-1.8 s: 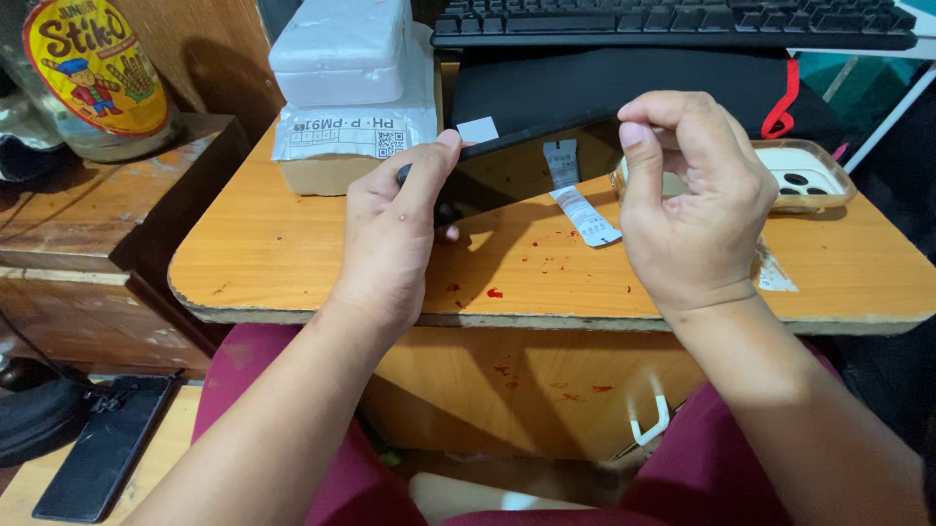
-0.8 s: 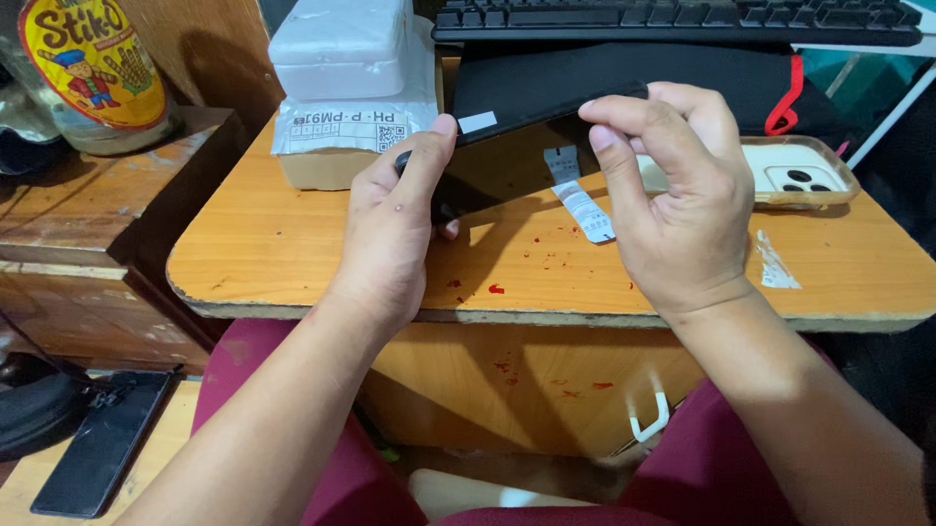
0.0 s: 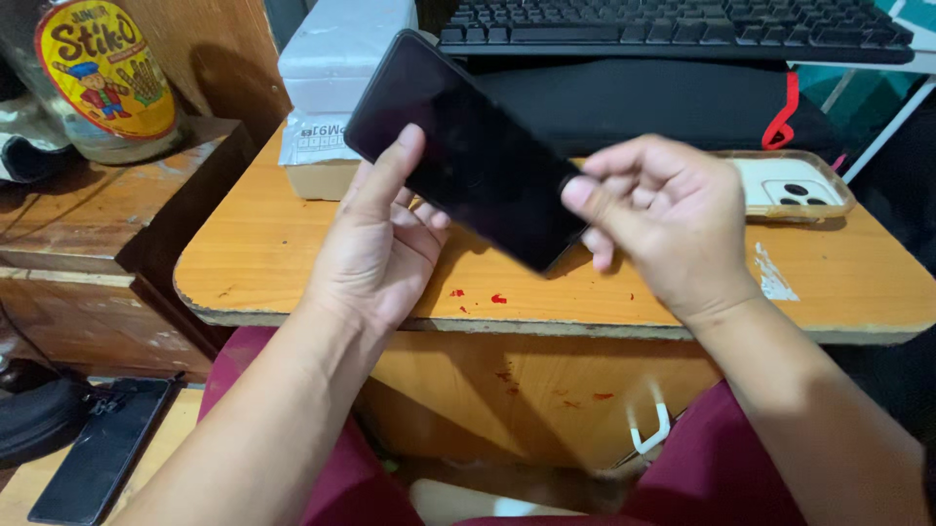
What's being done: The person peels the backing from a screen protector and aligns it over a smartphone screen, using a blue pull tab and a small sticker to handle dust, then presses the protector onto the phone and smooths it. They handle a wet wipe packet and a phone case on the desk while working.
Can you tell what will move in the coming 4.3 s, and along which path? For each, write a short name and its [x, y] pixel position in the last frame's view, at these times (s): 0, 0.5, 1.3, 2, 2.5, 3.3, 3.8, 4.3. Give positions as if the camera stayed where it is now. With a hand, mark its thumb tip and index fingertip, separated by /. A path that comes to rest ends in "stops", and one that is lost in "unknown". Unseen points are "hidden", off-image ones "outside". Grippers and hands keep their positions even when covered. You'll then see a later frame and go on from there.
black smartphone: [468, 152] [529, 96] [555, 167] [559, 169] [613, 122] [621, 98] [632, 106] [630, 109]
left hand: [415, 132]/[416, 125] [514, 56]/[525, 29] [554, 128]/[566, 98] [568, 134]/[576, 92] [536, 219]/[521, 170] [555, 99]/[550, 40] [474, 35]/[546, 29] [429, 36]/[558, 32]
right hand: [579, 190]/[587, 177] [584, 118]/[657, 8] [630, 76]/[657, 34] [640, 77]/[655, 37] [758, 63]/[801, 6] [610, 99]/[641, 21] [606, 79]/[627, 12] [625, 57]/[625, 29]

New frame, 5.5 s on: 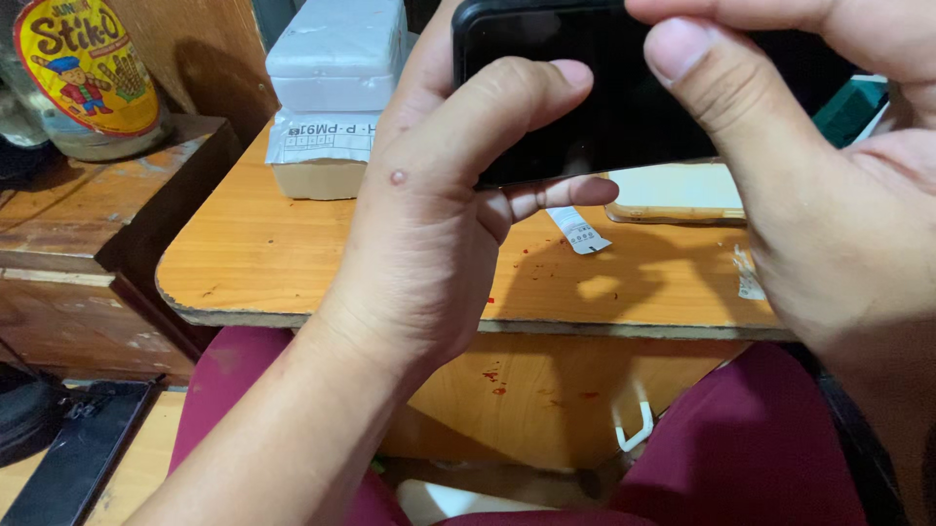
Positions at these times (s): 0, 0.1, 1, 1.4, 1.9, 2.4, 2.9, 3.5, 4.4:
black smartphone: [643, 88] [642, 87] [657, 94] [704, 66] [705, 64] [698, 76] [689, 85] [684, 93] [662, 136]
left hand: [551, 72]/[565, 21] [541, 76]/[562, 27] [514, 26]/[517, 13] outside/[607, 14] outside/[572, 3] outside/[561, 31] [561, 16]/[546, 30] [552, 21]/[530, 38] [715, 160]/[704, 111]
right hand: [660, 38]/[651, 5] [659, 32]/[649, 9] [753, 43]/[709, 84] [810, 34]/[765, 68] [820, 44]/[771, 63] [796, 57]/[757, 78] [780, 95]/[814, 42] [774, 111]/[826, 51] [726, 117]/[750, 23]

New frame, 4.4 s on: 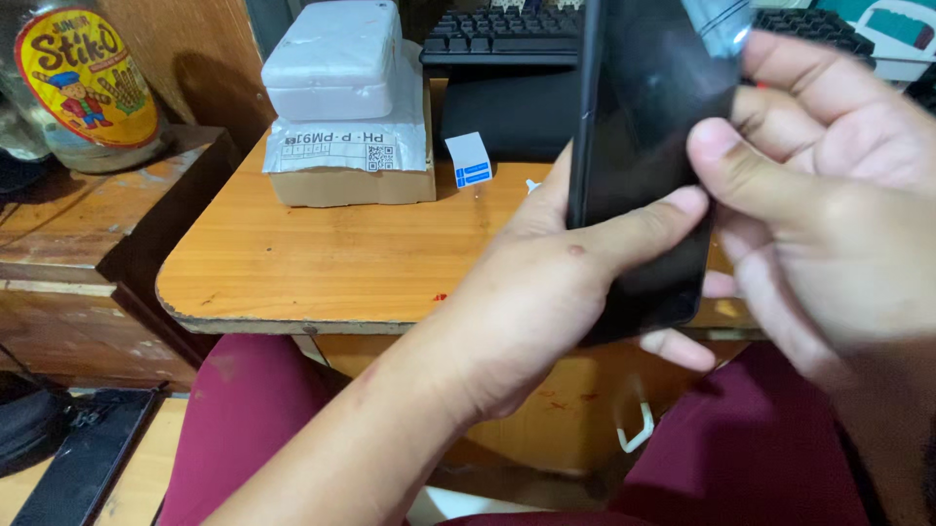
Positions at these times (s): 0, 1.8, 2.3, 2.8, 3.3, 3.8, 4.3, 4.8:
black smartphone: [651, 153] [678, 135] [682, 121] [685, 112] [686, 126] [666, 141] [608, 170] [663, 189]
left hand: [701, 178]/[691, 129] [738, 185]/[727, 227] [753, 140]/[721, 207] [759, 134]/[723, 223] [657, 103]/[687, 173] [619, 141]/[662, 214] [629, 86]/[683, 167] [657, 130]/[685, 201]

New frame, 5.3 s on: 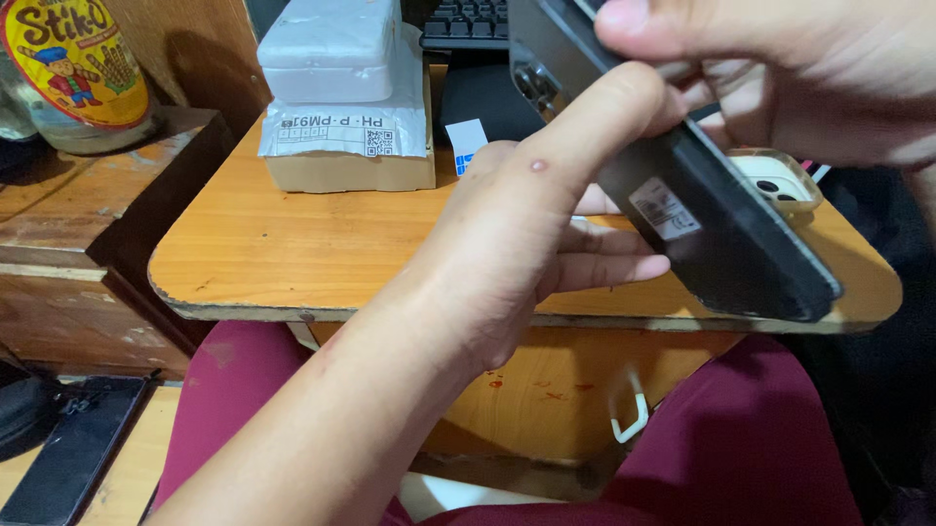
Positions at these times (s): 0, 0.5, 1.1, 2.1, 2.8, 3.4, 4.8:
black smartphone: [670, 158] [570, 131] [494, 100] [490, 166] [482, 172] [483, 182] [448, 176]
white glue tube: hidden [588, 239] [588, 239] [587, 212] [677, 153] [694, 168] [701, 177]
left hand: [650, 99]/[682, 141] [515, 80]/[575, 118] [378, 108]/[515, 97] [401, 129]/[518, 155] [403, 130]/[536, 163] [416, 145]/[531, 168] [406, 127]/[513, 155]
right hand: [621, 30]/[590, 79] [582, 14]/[550, 43] [666, 79]/[618, 63] [570, 224]/[606, 198] [676, 166]/[701, 157] [703, 167]/[716, 155] [714, 171]/[705, 161]

